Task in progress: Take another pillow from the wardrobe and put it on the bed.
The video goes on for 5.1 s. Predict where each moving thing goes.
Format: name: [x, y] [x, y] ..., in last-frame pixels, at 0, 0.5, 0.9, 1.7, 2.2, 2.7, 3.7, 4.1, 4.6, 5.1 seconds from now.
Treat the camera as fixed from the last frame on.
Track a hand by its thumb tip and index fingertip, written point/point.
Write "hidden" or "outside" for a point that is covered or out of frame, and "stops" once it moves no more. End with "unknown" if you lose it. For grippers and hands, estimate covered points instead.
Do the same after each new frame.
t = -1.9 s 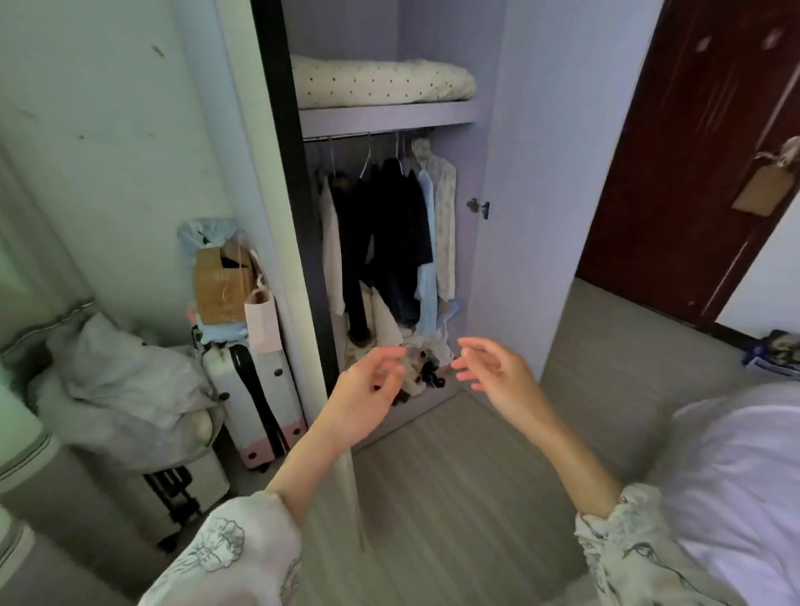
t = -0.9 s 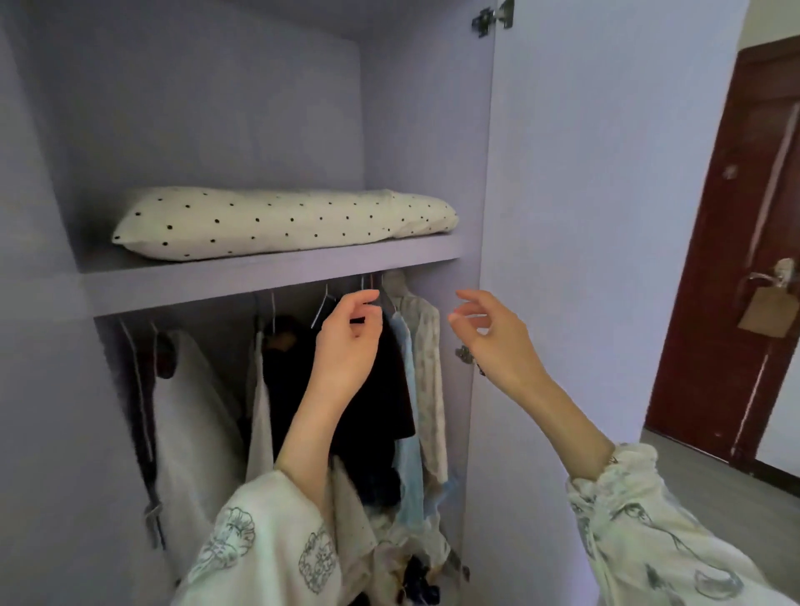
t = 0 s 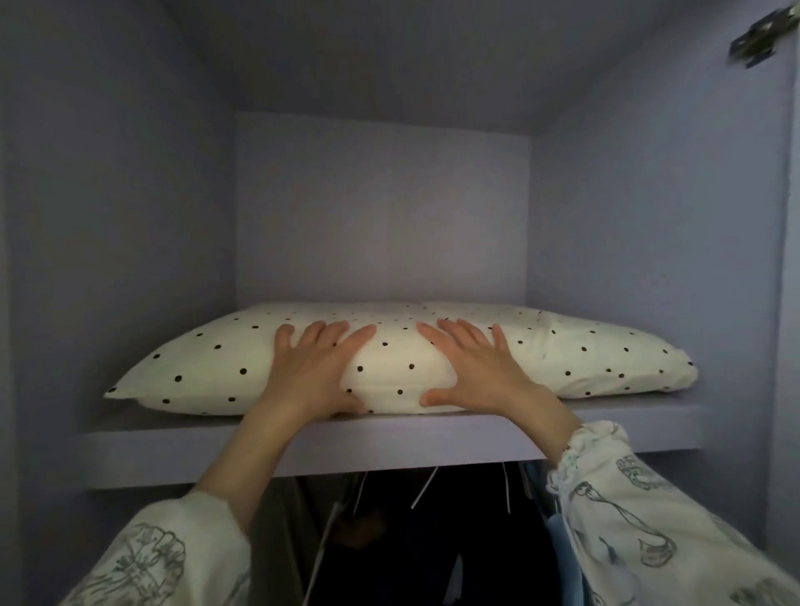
cream polka-dot pillow: [400, 350] [414, 350] [456, 393] [463, 405] [436, 401] [457, 382] [472, 483] [467, 492] [485, 488] outside
left hand: [366, 402]/[370, 322] [372, 390]/[373, 346] [426, 504]/[425, 441] [407, 420]/[392, 356] [380, 389]/[350, 348] [386, 382]/[363, 331] [405, 429]/[351, 361] [386, 428]/[342, 358] [371, 445]/[297, 376] [363, 563]/[267, 466]
right hand: [419, 396]/[420, 318] [428, 396]/[422, 342] [502, 471]/[490, 407] [455, 418]/[441, 389] [457, 389]/[456, 339] [434, 415]/[444, 369] [465, 524]/[428, 460] [557, 467]/[571, 400] [566, 465]/[624, 396] [588, 563]/[653, 475]

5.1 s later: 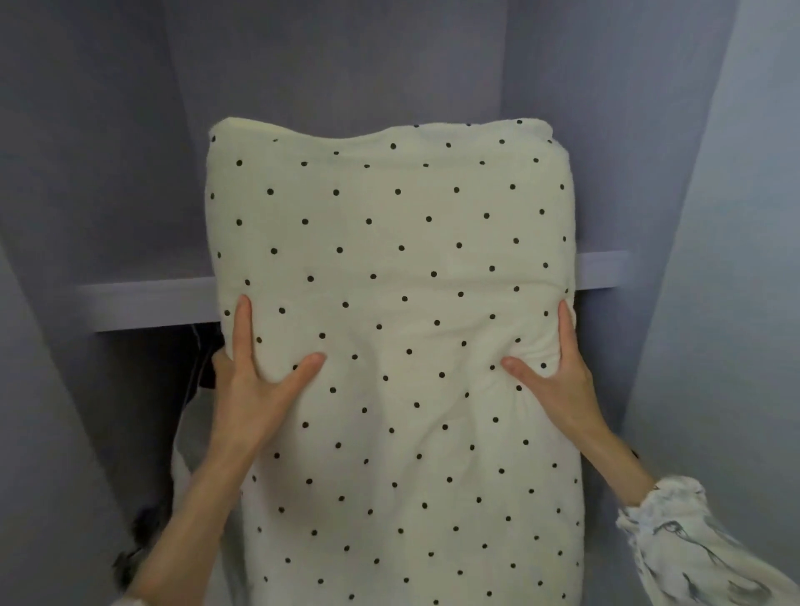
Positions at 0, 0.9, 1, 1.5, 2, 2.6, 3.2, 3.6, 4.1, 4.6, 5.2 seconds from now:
cream polka-dot pillow: [402, 394] outside hidden hidden hidden hidden hidden hidden hidden hidden hidden
left hand: [325, 356]/[240, 292] outside outside unknown

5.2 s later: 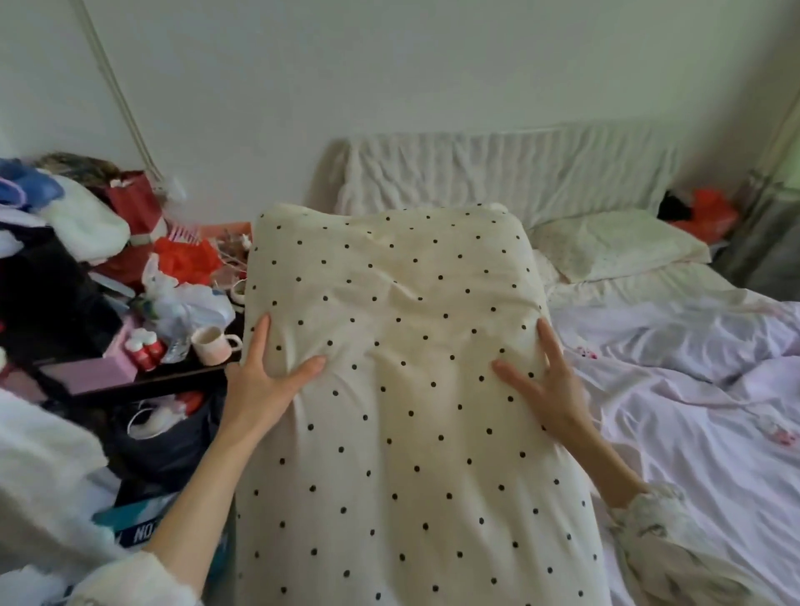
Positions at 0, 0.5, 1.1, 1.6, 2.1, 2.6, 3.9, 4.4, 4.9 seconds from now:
cream polka-dot pillow: [410, 406] [369, 249] [385, 194] [457, 185] [496, 210] [500, 252] [485, 251] stops
left hand: [324, 355]/[264, 307] [317, 220]/[276, 194] [359, 162]/[341, 145] [447, 151]/[440, 135] [499, 182]/[501, 171] [502, 230]/[503, 224] [437, 241]/[437, 235] [432, 239]/[428, 233] [428, 247]/[429, 236]
right hand: [494, 361]/[541, 314] [423, 226]/[457, 202] [430, 190]/[463, 182] [496, 190]/[526, 191] [523, 221]/[550, 231] [521, 263]/[540, 275] [465, 280]/[469, 296] [460, 278]/[464, 292] [458, 284]/[471, 298]

